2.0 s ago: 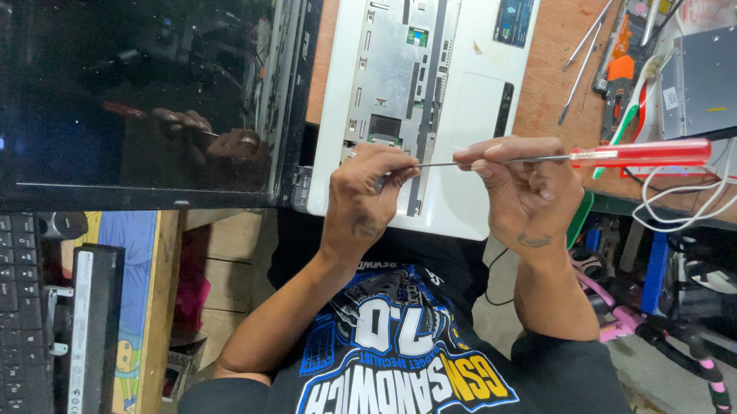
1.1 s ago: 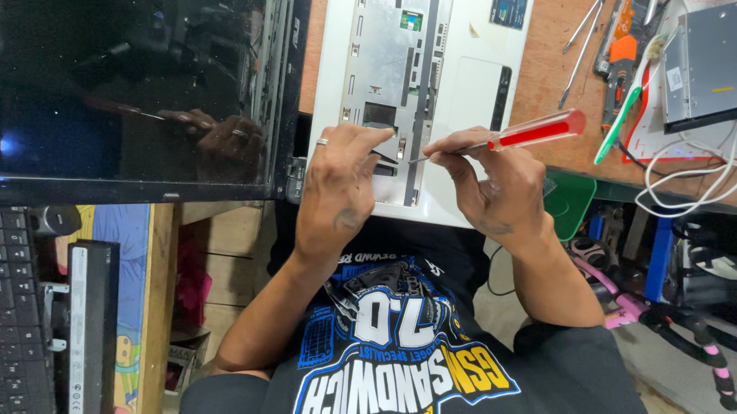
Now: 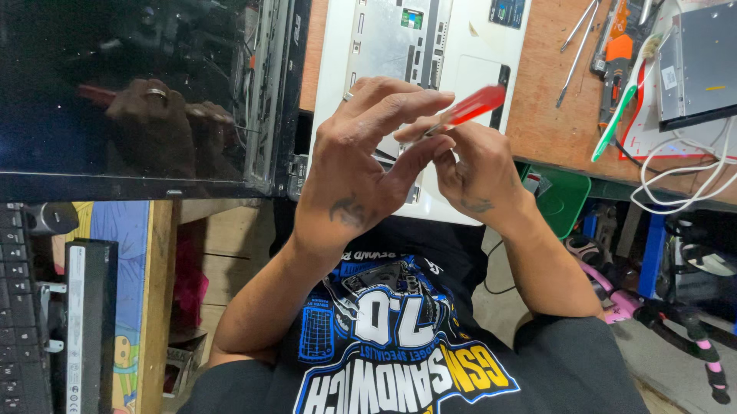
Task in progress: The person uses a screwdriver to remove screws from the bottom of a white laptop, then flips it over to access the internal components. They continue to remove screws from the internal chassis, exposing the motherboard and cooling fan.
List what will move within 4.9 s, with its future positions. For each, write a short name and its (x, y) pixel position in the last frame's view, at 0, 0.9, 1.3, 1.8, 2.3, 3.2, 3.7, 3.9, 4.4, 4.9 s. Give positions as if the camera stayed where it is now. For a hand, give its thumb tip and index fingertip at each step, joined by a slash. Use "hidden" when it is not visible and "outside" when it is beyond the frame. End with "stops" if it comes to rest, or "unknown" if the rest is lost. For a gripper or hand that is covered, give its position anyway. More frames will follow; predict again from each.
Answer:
red-handled screwdriver: (449, 118) (453, 136) (439, 142) (453, 136) (442, 165) (471, 136) (524, 138) (511, 144) (493, 171) (357, 225)
black laptop keyboard with silver back: (17, 313) (17, 313) (17, 313) (17, 313) (17, 313) (17, 313) (17, 313) (17, 313) (17, 313) outside
left hand: (449, 144)/(446, 100) (468, 157)/(462, 123) (447, 170)/(479, 111) (474, 156)/(511, 80) (451, 166)/(496, 120) (319, 162)/(309, 136) (222, 188)/(195, 188) (207, 176)/(185, 177) (161, 220)/(141, 208) (44, 285)/outside
right hand: (444, 150)/(419, 132) (422, 144)/(440, 138) (422, 151)/(431, 144) (431, 147)/(437, 147) (441, 164)/(425, 146) (433, 142)/(435, 133) (451, 143)/(460, 135) (441, 150)/(449, 142) (406, 177)/(412, 168) (287, 251)/(287, 244)

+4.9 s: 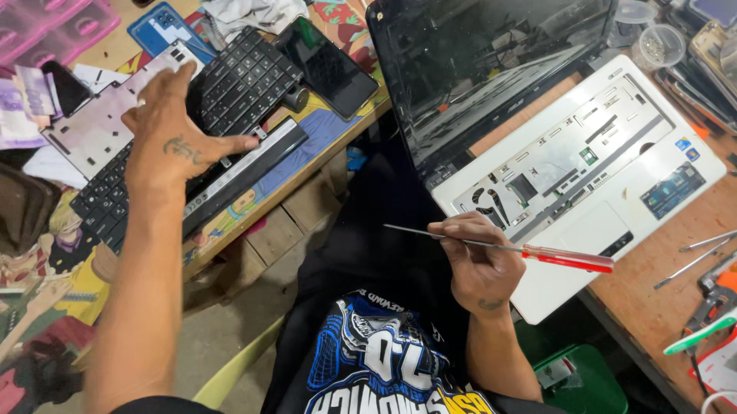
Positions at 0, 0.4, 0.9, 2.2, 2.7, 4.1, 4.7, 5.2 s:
red-handled screwdriver: (516, 248) (539, 249) (614, 247) (690, 207) (731, 162) (672, 127) (670, 125) (684, 127)
black laptop keyboard with silver back: (190, 136) (199, 101) (466, 91) (642, 190) (672, 200) (612, 208) (612, 203) (619, 200)
left hand: (252, 148)/(184, 59) (237, 134)/(188, 60) (405, 109)/outside (650, 149)/(667, 119) (661, 213)/(679, 195) (559, 186)/(568, 194) (563, 170)/(563, 177) (562, 174)/(562, 180)
right hand: (445, 235)/(451, 230) (467, 233)/(474, 227) (556, 253)/(534, 232) (636, 214)/(624, 208) (686, 183)/(715, 162) (667, 168)/(668, 161) (670, 164)/(669, 158) (677, 168)/(677, 164)

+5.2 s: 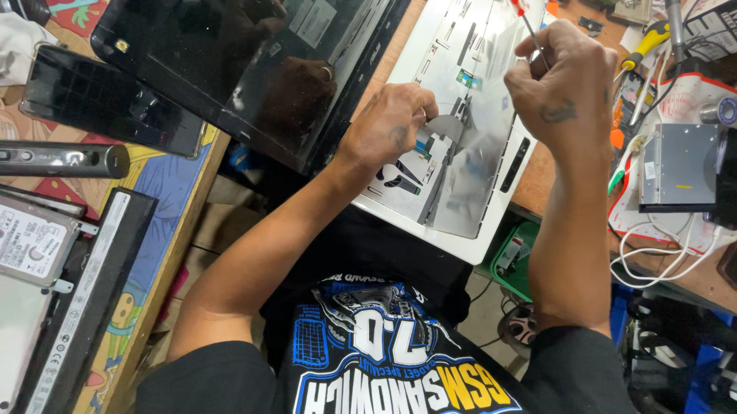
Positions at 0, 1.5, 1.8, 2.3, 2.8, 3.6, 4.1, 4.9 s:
red-handled screwdriver: (524, 17) (528, 26) (526, 26) (518, 23) (516, 23) (522, 30) (522, 36) (521, 38)
left hand: (426, 114)/(428, 119) (422, 113)/(432, 119) (417, 116)/(428, 120) (417, 122)/(427, 121) (421, 121)/(427, 121) (418, 131)/(430, 116) (411, 139)/(430, 121) (419, 130)/(435, 117)

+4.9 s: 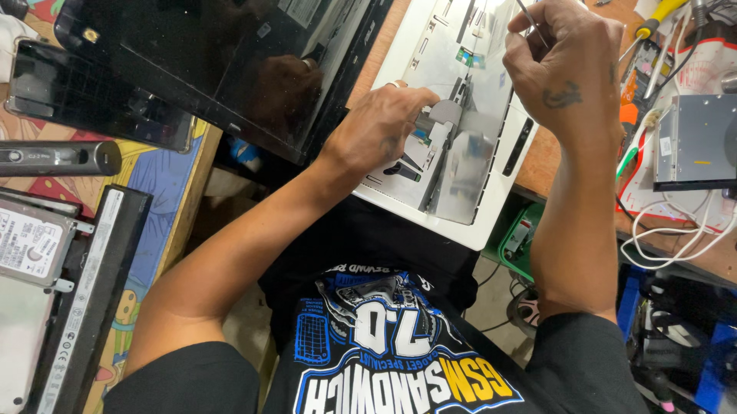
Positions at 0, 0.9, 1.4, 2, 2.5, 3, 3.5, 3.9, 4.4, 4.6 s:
red-handled screwdriver: (522, 7) (528, 12) (525, 14) (525, 16) (526, 16) (517, 13) (519, 11) (521, 3) (547, 12) (550, 30)
black laptop keyboard with silver back: (481, 113) (482, 114) (481, 115) (480, 116) (480, 115) (478, 116) (476, 116) (480, 115) (489, 117) (495, 127)
left hand: (414, 112)/(431, 98) (392, 124)/(410, 115) (395, 141)/(412, 139) (395, 133)/(416, 133) (400, 140)/(419, 133) (405, 139)/(419, 143) (394, 158)/(413, 146) (406, 160)/(413, 153) (418, 139)/(424, 129) (442, 82)/(436, 89)
right hand: (523, 35)/(522, 36) (525, 39)/(522, 36) (522, 38)/(521, 37) (525, 41)/(522, 41) (525, 40)/(523, 38) (520, 41)/(518, 41) (516, 40)/(518, 39) (519, 43)/(522, 42) (542, 60)/(543, 54) (546, 71)/(547, 70)

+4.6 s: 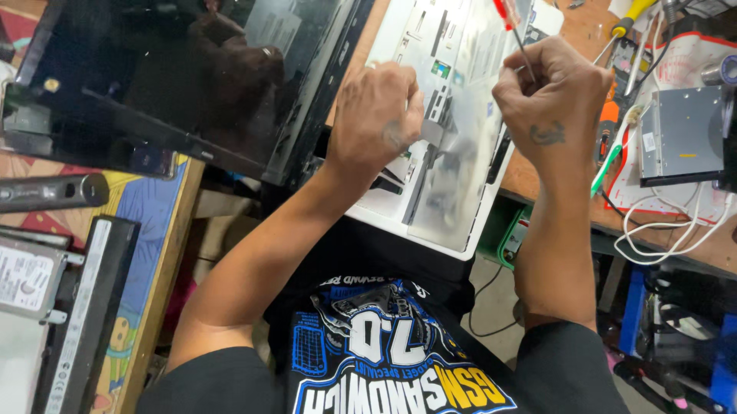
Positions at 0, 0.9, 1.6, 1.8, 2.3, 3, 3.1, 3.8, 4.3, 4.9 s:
left hand: (413, 90)/(409, 96) (429, 68)/(439, 65) (422, 70)/(440, 65) (422, 68)/(440, 65) (443, 66)/(443, 63) (418, 72)/(443, 66) (417, 72)/(442, 65) (425, 69)/(441, 63) (431, 79)/(450, 69) (427, 69)/(440, 63)

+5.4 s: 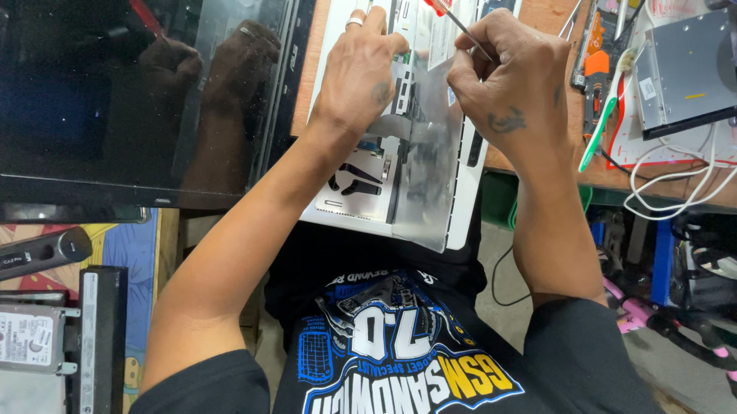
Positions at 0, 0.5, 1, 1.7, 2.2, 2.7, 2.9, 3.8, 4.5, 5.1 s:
red-handled screwdriver: (447, 13) (438, 10) stops
left hand: (381, 62)/(401, 48) (388, 67)/(397, 58) (392, 70)/(399, 58) (380, 62)/(391, 50) (400, 48)/(394, 46) (387, 48)/(393, 44) (385, 50)/(397, 42) (382, 39)/(394, 38) (396, 40)/(393, 41) (368, 27)/(374, 16)
right hand: (470, 52)/(468, 52) (464, 51)/(462, 50) (465, 48)/(464, 49) (464, 50)/(463, 51) (464, 48)/(463, 50) (459, 47)/(460, 49) (458, 48)/(458, 49) (456, 39)/(456, 47) (456, 46)/(455, 47) (435, 31)/(441, 35)

